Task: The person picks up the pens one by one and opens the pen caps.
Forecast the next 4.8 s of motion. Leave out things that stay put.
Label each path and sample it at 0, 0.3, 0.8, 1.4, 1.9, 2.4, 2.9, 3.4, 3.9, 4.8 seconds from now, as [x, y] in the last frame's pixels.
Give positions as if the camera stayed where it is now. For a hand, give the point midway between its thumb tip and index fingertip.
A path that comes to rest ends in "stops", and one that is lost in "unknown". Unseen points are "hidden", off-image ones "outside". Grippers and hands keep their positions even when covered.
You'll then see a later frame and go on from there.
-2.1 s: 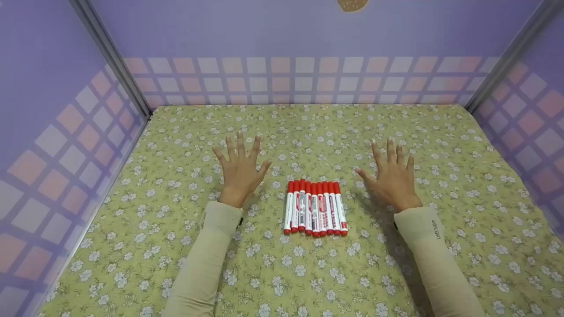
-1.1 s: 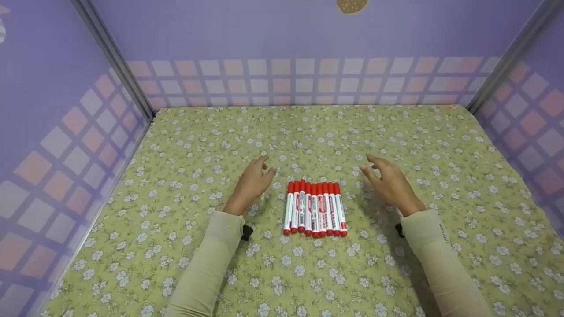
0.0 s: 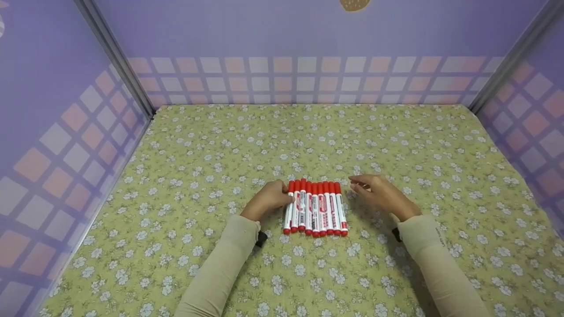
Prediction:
white marker pen with red end: [288, 210] [287, 211] [286, 210] [283, 209] [281, 205] [281, 194] [290, 180] [300, 178] [307, 178] [310, 180]
red marker cap: [291, 187] [291, 186] [290, 185] [289, 184] [290, 181] [300, 175] [312, 173] [322, 175] [329, 177] [327, 179]
left hand: [287, 194] [285, 195] [285, 195] [283, 194] [279, 190] [290, 181] [300, 174] [309, 175] [318, 176] [321, 179]
right hand: [346, 180] [345, 179] [345, 180] [344, 180] [344, 179] [343, 177] [340, 172] [330, 172] [322, 175] [321, 180]

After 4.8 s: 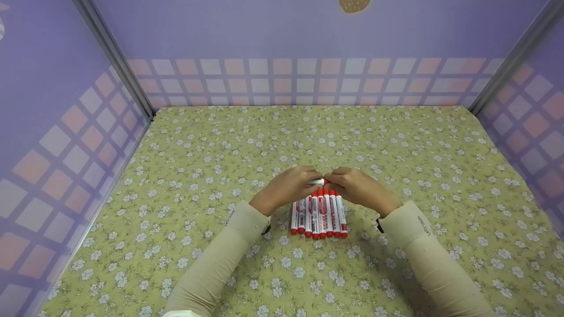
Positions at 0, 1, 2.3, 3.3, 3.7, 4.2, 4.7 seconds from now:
white marker pen with red end: [310, 182] [314, 183] [300, 180] [264, 170] [244, 165] [222, 165] [204, 172]
left hand: [321, 181] [322, 180] [307, 178] [272, 167] [252, 160] [227, 160] [208, 165]

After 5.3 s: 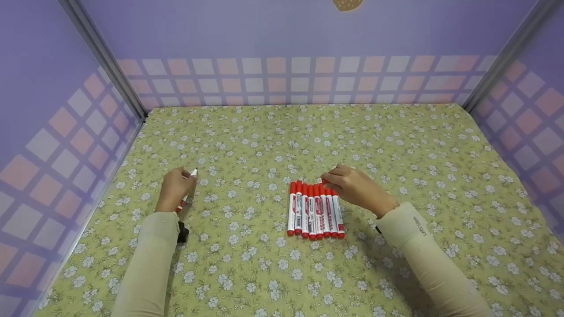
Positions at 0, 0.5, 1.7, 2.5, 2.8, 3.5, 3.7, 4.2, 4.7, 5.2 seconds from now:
red marker cap: [324, 180] [324, 181] [333, 176] [358, 159] [371, 155] [399, 157] [403, 158] [410, 165] [412, 168] [411, 170]
left hand: [192, 173] [191, 177] [188, 172] [220, 170] [236, 172] [267, 181] [274, 182] [285, 188] [290, 193] [290, 195]
right hand: [320, 180] [320, 180] [328, 176] [351, 159] [364, 153] [392, 154] [397, 156] [403, 163] [405, 167] [404, 170]

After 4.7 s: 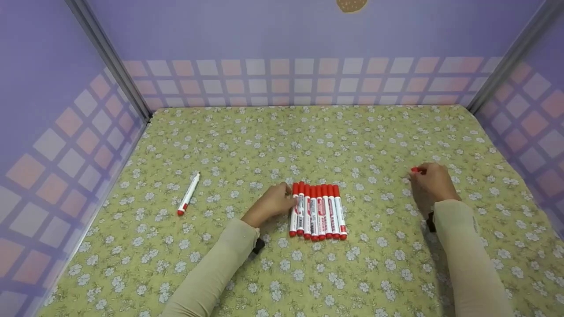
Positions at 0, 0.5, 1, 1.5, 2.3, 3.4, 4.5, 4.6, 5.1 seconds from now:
white marker pen with red end: [293, 213] [294, 213] [293, 213] [292, 212] [285, 212] [288, 189] [305, 190] [306, 191] [309, 193]
red marker cap: [295, 188] [296, 189] [294, 188] [293, 188] [292, 188] [301, 178] [323, 186] stops
left hand: [292, 193] [292, 196] [293, 195] [295, 199] [288, 198] [291, 179] [310, 185] [312, 185] [315, 186]
right hand: [409, 168] [407, 172] [405, 173] [406, 172] [406, 173] [384, 160] [326, 183] [323, 184] [317, 191]

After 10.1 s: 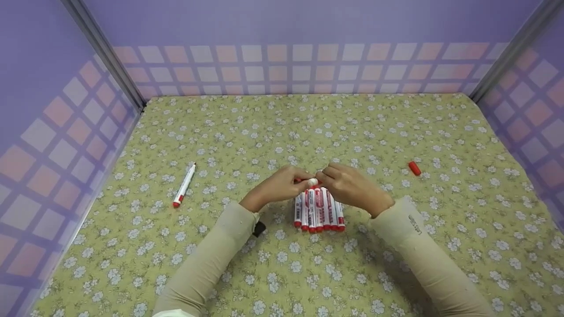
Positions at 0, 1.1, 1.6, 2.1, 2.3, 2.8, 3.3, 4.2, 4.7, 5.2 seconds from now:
white marker pen with red end: [308, 183] [263, 166] [232, 169] [208, 172] [200, 172] [181, 177] [176, 184] [180, 185] [180, 186] [179, 192]
red marker cap: [320, 181] [324, 178] [325, 178] [326, 178] [326, 179] [327, 179] [328, 179] [336, 178] [353, 172] [376, 161]
left hand: [312, 182] [271, 160] [241, 155] [216, 154] [207, 153] [188, 158] [182, 165] [182, 167] [183, 167] [190, 156]
right hand: [316, 177] [320, 175] [320, 177] [321, 178] [321, 179] [322, 180] [323, 179] [330, 177] [344, 172] [370, 158]

